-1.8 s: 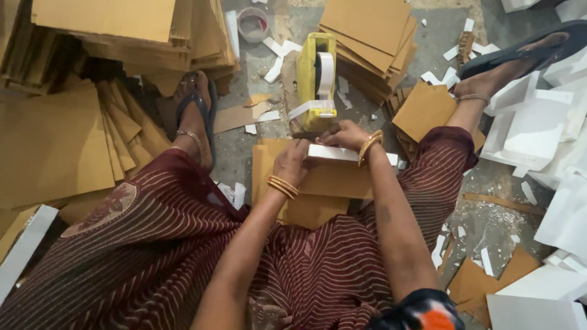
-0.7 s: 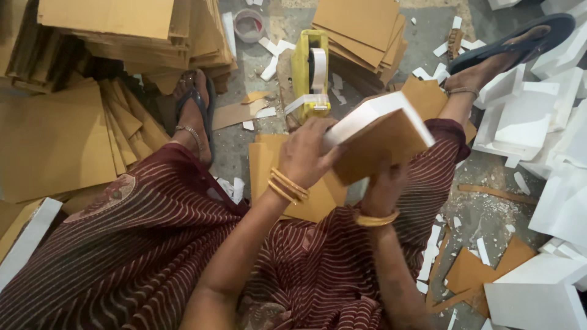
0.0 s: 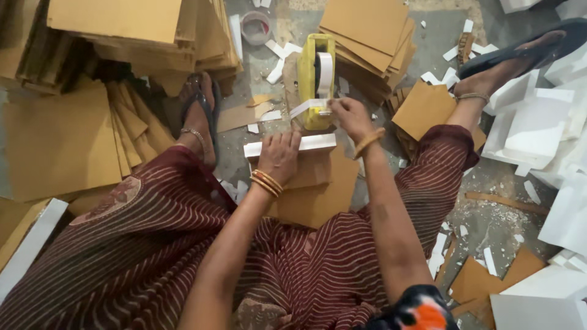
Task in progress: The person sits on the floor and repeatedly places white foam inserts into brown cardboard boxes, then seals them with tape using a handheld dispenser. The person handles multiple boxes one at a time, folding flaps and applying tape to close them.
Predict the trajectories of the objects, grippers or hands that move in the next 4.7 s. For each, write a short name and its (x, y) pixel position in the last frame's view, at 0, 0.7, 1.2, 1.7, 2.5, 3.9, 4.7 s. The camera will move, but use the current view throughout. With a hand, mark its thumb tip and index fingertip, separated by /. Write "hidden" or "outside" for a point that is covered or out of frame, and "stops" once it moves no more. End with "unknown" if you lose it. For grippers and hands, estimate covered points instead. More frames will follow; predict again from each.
white foam corner piece clad in brown cardboard: (292, 160) (293, 163) (295, 161) (297, 163) (308, 174) (344, 158) (343, 159)
left hand: (293, 151)/(296, 135) (295, 151)/(300, 135) (292, 153)/(300, 135) (295, 153)/(305, 135) (307, 161)/(320, 148) (306, 150)/(309, 131) (306, 157)/(307, 129)
right hand: (333, 104)/(328, 106) (328, 166)/(327, 167) (342, 143)/(340, 133) (329, 135)/(322, 133) (343, 148)/(344, 139) (314, 161)/(311, 157) (338, 142)/(343, 135)

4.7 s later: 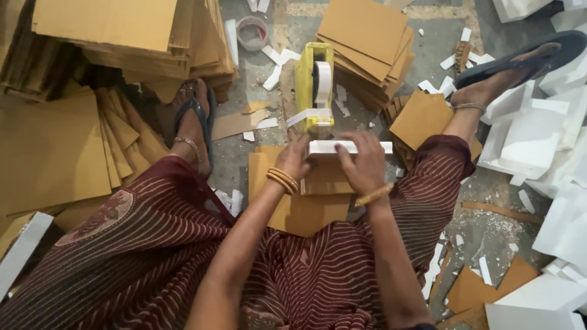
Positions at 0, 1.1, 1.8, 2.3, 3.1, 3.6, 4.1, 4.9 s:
white foam corner piece clad in brown cardboard: (344, 165) (341, 177) (341, 184) (344, 185) (442, 140) hidden hidden hidden
white L-shaped foam insert: (536, 306) (536, 306) (536, 306) (536, 306) (536, 306) (536, 306) (511, 262) (463, 176)
larger brown cardboard sheet: (301, 202) (301, 202) (301, 202) (301, 202) (301, 202) (301, 202) (301, 202) (312, 198)
left hand: (307, 161)/(308, 134) (310, 168)/(309, 153) (310, 169)/(309, 156) (331, 177)/(337, 144) (308, 168)/(299, 149) (305, 186)/(301, 156) (299, 189)/(301, 154) (293, 168)/(291, 154)
right hand: (339, 148)/(345, 141) (324, 149)/(322, 147) (343, 175)/(352, 155) (353, 185)/(355, 163) (427, 165)/(429, 164) (348, 194)/(369, 182) unknown

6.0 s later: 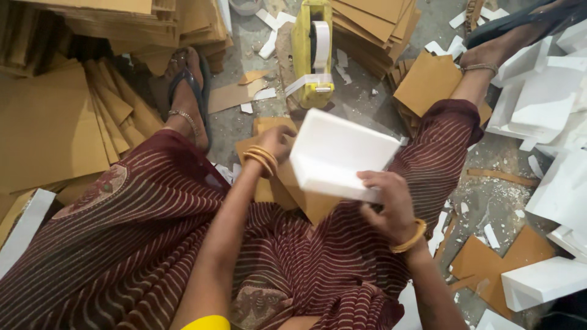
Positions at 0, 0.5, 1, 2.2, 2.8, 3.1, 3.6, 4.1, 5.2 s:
white L-shaped foam insert: (341, 158) (316, 173) (303, 155) (297, 132) (299, 123) (298, 123) (298, 127) (297, 125) (303, 130)
larger brown cardboard sheet: (298, 182) (302, 149) (297, 164) (296, 123) (298, 128) (298, 129) (297, 128) (295, 125) hidden
smaller brown cardboard sheet: (371, 6) (371, 6) (371, 6) (371, 6) (371, 6) (371, 4) (391, 2) (376, 32) (305, 164)
left hand: (293, 148)/(290, 133) (280, 138)/(283, 132) (307, 152)/(303, 137) (303, 138)/(295, 117) (297, 131)/(300, 119) (297, 131)/(300, 120) (300, 134)/(299, 120) (303, 135)/(298, 119) (308, 136)/(305, 119)
right hand: (363, 198)/(367, 182) (336, 191)/(316, 178) (305, 186)/(295, 164) (373, 97)/(363, 83) outside (371, 21)/outside outside (389, 53)/(386, 39) (309, 193)/(299, 166)

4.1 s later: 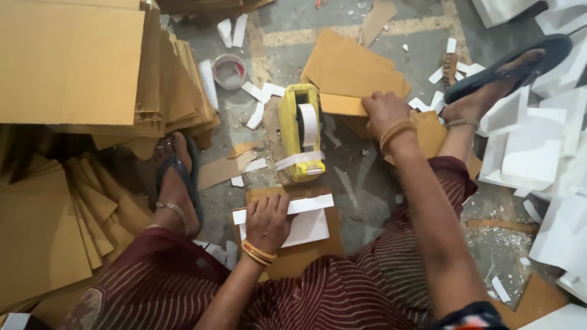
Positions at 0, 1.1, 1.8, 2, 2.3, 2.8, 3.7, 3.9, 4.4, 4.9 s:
white L-shaped foam insert: (286, 220) (295, 202) (286, 207) (288, 208) (294, 205) (296, 202) (275, 207) (275, 208) (278, 204) (281, 199)
smaller brown cardboard sheet: (358, 103) (300, 229) (292, 225) (296, 228) (297, 225) (295, 225) (280, 226) (281, 226) (284, 222) (286, 221)
left hand: (293, 214)/(287, 200) (299, 212)/(294, 191) (284, 214)/(283, 195) (286, 215)/(287, 201) (281, 217)/(281, 198) (273, 218)/(256, 201) (284, 211)/(284, 201) (286, 214)/(284, 201) (287, 204)/(288, 197) (289, 206)/(290, 199)
right hand: (372, 120)/(368, 107) (305, 263)/(292, 236) (309, 240)/(302, 218) (327, 217)/(339, 191) (324, 210)/(324, 189) (317, 214)/(328, 185) (317, 209)/(314, 188) (335, 166)/(332, 155) (318, 212)/(315, 211) (319, 205)/(317, 204)

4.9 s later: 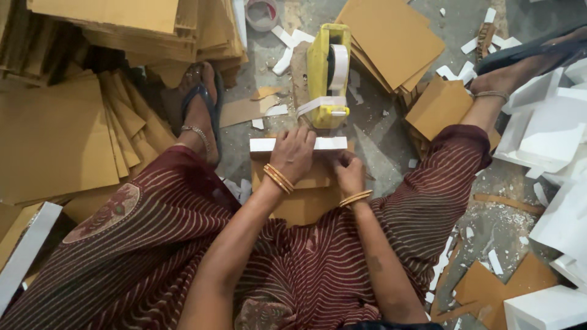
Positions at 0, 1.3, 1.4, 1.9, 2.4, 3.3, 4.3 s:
white L-shaped foam insert: (299, 145) (308, 153) (308, 156) (344, 154) (350, 152) (358, 145) (363, 154)
smaller brown cardboard sheet: (299, 172) (305, 178) (305, 181) (337, 177) (340, 175) (353, 169) (352, 176)
left hand: (309, 147)/(310, 140) (317, 161)/(320, 153) (317, 160)/(320, 152) (304, 149)/(311, 139) (312, 148)/(316, 140) (336, 152)/(321, 140) (322, 154)/(319, 143)
right hand: (333, 159)/(332, 158) (345, 147)/(342, 142) (349, 147)/(349, 138) (387, 162)/(380, 141) (342, 123)/(340, 123) (328, 166)/(327, 161) (335, 138)/(335, 136)

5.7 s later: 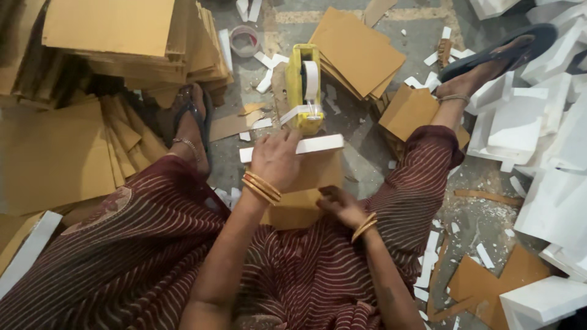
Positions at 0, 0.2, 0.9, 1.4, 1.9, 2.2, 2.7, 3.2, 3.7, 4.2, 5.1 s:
white L-shaped foam insert: (293, 148) (279, 153) (280, 147) (284, 146) (282, 147) (287, 152) (296, 158) (318, 156) (321, 153) (337, 147) (336, 142)
smaller brown cardboard sheet: (297, 174) (284, 176) (283, 171) (286, 171) (288, 170) (289, 174) (293, 183) (311, 179) (316, 175) (331, 172) (333, 169)
left hand: (296, 154)/(297, 137) (283, 153)/(286, 139) (283, 148)/(287, 138) (286, 147)/(290, 133) (284, 150)/(292, 133) (288, 156)/(296, 140) (297, 165)/(305, 153) (283, 161)/(286, 142) (284, 155)/(290, 141) (300, 154)/(299, 136) (300, 160)/(296, 145)
right hand: (325, 194)/(329, 183) (342, 171)/(343, 164) (319, 156)/(317, 156) (320, 157)/(325, 154) (320, 131)/(317, 134) (318, 138)/(314, 139) (329, 155)/(328, 150) (357, 169)/(347, 150) (319, 110)/(316, 113) (309, 163)/(306, 164) (312, 134)/(317, 134)

